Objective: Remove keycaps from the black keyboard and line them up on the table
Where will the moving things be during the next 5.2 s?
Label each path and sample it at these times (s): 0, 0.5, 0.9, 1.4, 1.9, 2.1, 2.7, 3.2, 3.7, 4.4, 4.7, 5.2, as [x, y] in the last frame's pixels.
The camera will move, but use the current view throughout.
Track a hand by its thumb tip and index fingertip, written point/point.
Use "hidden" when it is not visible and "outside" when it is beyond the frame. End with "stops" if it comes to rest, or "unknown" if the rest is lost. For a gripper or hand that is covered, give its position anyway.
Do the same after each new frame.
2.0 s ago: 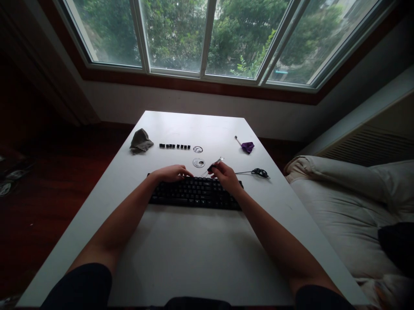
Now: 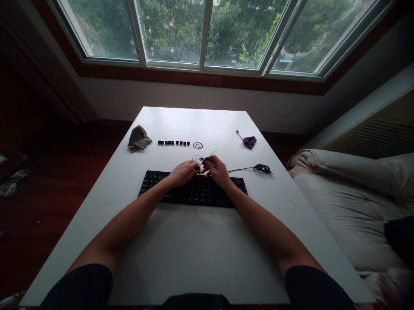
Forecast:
black keycap: [199, 171] [200, 172] [201, 172] [202, 172] [202, 170] [197, 163] [196, 142] [194, 142] stops
left hand: [197, 173]/[200, 173] [199, 173]/[204, 163] [199, 175]/[205, 169] [200, 174]/[204, 173] [201, 173]/[205, 172] [196, 166]/[201, 161] [196, 144]/[198, 143] [195, 144]/[197, 143] [194, 144]/[195, 142] [197, 153]/[197, 151] [199, 172]/[202, 170] [198, 179]/[202, 177]
right hand: [204, 163]/[205, 163] [207, 162]/[208, 163] [208, 161]/[210, 164] [208, 162]/[210, 164] [209, 161]/[212, 163] [211, 160]/[213, 162] [211, 162]/[213, 164] [211, 162]/[213, 164] [211, 162]/[213, 164] [210, 162]/[212, 163] [210, 163]/[209, 163] [205, 167]/[203, 166]

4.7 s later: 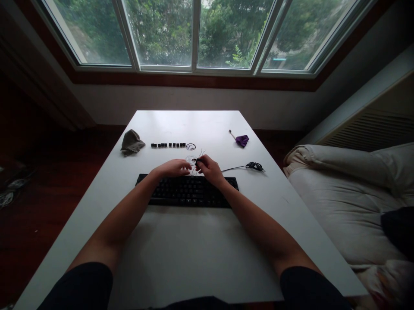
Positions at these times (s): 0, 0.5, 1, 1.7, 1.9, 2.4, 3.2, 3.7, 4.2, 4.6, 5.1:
wire keycap puller with black handle: [198, 163] [193, 165] [192, 165] [192, 168] [192, 169] [192, 170] [193, 169] [193, 168] [192, 169] [192, 169] [196, 163]
right hand: [198, 163]/[198, 163] [194, 167]/[192, 167] [193, 168]/[191, 168] [192, 172]/[190, 172] [192, 176]/[190, 174] [193, 172]/[190, 171] [194, 173]/[191, 174] [193, 172]/[190, 171] [193, 173]/[191, 172] [192, 172]/[191, 171] [195, 166]/[196, 165]

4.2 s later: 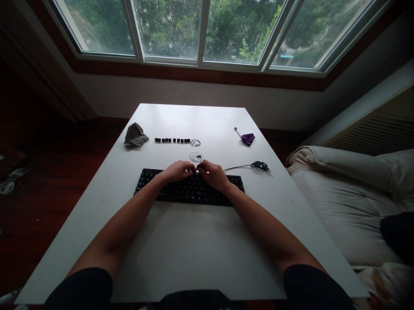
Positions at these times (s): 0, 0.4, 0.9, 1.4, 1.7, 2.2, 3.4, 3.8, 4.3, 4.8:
wire keycap puller with black handle: [199, 166] [200, 166] [204, 160] [208, 157] [209, 158] stops
black keycap: hidden hidden [198, 168] [199, 166] [201, 168] [203, 168] [195, 137] [194, 139] stops
left hand: [192, 174]/[195, 174] [193, 175]/[196, 174] [197, 171]/[200, 168] [200, 169]/[203, 160] [201, 171]/[204, 166] [202, 171]/[206, 169] [195, 141]/[196, 139] [194, 142]/[196, 138] [196, 141]/[197, 138] [199, 173]/[202, 172]
right hand: [200, 169]/[198, 169] [200, 169]/[198, 168] [203, 163]/[204, 162] [207, 157]/[209, 159] [207, 157]/[209, 160] [207, 158]/[210, 160] [209, 158]/[211, 161] stops

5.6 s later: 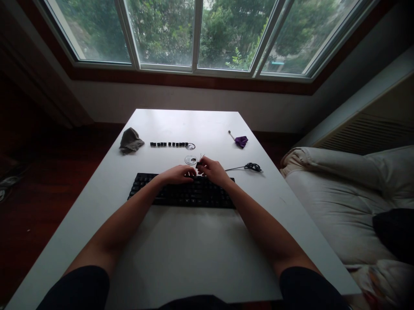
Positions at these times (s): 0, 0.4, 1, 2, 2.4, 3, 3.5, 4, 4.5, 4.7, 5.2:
wire keycap puller with black handle: [199, 165] [197, 169] [203, 162] [206, 161] [209, 161] [209, 162] [209, 162] [209, 162] [208, 163] [206, 162] [204, 166]
black keycap: hidden hidden [197, 172] [199, 171] [195, 158] [193, 140] [193, 142] stops
left hand: [192, 180]/[197, 177] [193, 179]/[196, 177] [195, 175]/[198, 174] [198, 174]/[202, 172] [194, 161]/[197, 159] [193, 143]/[195, 142] [193, 145]/[194, 143] [192, 145]/[194, 142] [197, 152]/[198, 150] [198, 165]/[199, 162] [198, 179]/[201, 177]
right hand: [199, 168]/[198, 168] [198, 174]/[194, 174] [202, 163]/[202, 164] [205, 160]/[207, 163] [207, 160]/[209, 163] [208, 161]/[210, 164] [209, 161]/[210, 164] [209, 161]/[210, 164] [206, 161]/[208, 163] [205, 162]/[206, 164] [203, 169]/[203, 169]

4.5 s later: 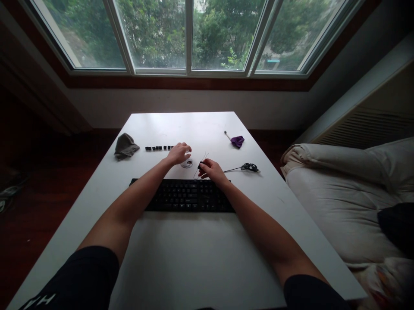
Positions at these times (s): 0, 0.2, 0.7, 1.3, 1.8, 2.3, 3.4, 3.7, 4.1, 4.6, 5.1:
wire keycap puller with black handle: [201, 165] [199, 165] [196, 169] [195, 175] [197, 169] [200, 163] stops
black keycap: hidden hidden hidden hidden hidden [194, 174] [196, 174] [193, 160] [190, 143] stops
left hand: [191, 155]/[192, 153] [191, 168]/[193, 165] [191, 182]/[195, 180] [193, 183]/[195, 181] [193, 180]/[195, 180] [193, 175]/[197, 168] [196, 177]/[200, 175] [192, 162]/[196, 158] [189, 146]/[192, 144] stops
right hand: [199, 164]/[201, 166] [197, 165]/[198, 167] [195, 172]/[196, 172] [196, 179]/[194, 178] [196, 169]/[198, 170] [200, 162]/[203, 165] [198, 166]/[203, 168] stops

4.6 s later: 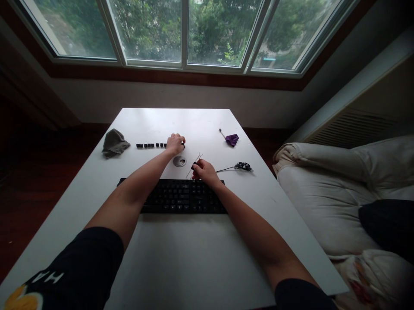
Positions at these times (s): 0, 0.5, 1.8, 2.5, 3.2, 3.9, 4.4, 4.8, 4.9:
wire keycap puller with black handle: [194, 165] [194, 166] [192, 167] [192, 174] [196, 173] [203, 164] [204, 164] [215, 160] [216, 160]
black keycap: hidden hidden hidden hidden [191, 180] [196, 177] [198, 176] [189, 160] [187, 154]
left hand: [183, 145]/[185, 144] [183, 146]/[185, 143] [184, 183]/[188, 180] [181, 182]/[187, 180] [191, 181]/[192, 180] [195, 179]/[199, 172] [196, 180]/[201, 178] [188, 161]/[191, 158] [187, 155]/[189, 151]
right hand: [193, 165]/[196, 168] [193, 166]/[196, 168] [192, 169]/[191, 168] [193, 179]/[189, 178] [196, 174]/[196, 173] [201, 166]/[204, 166] [201, 165]/[205, 167] [212, 160]/[215, 162] [214, 160]/[217, 163]

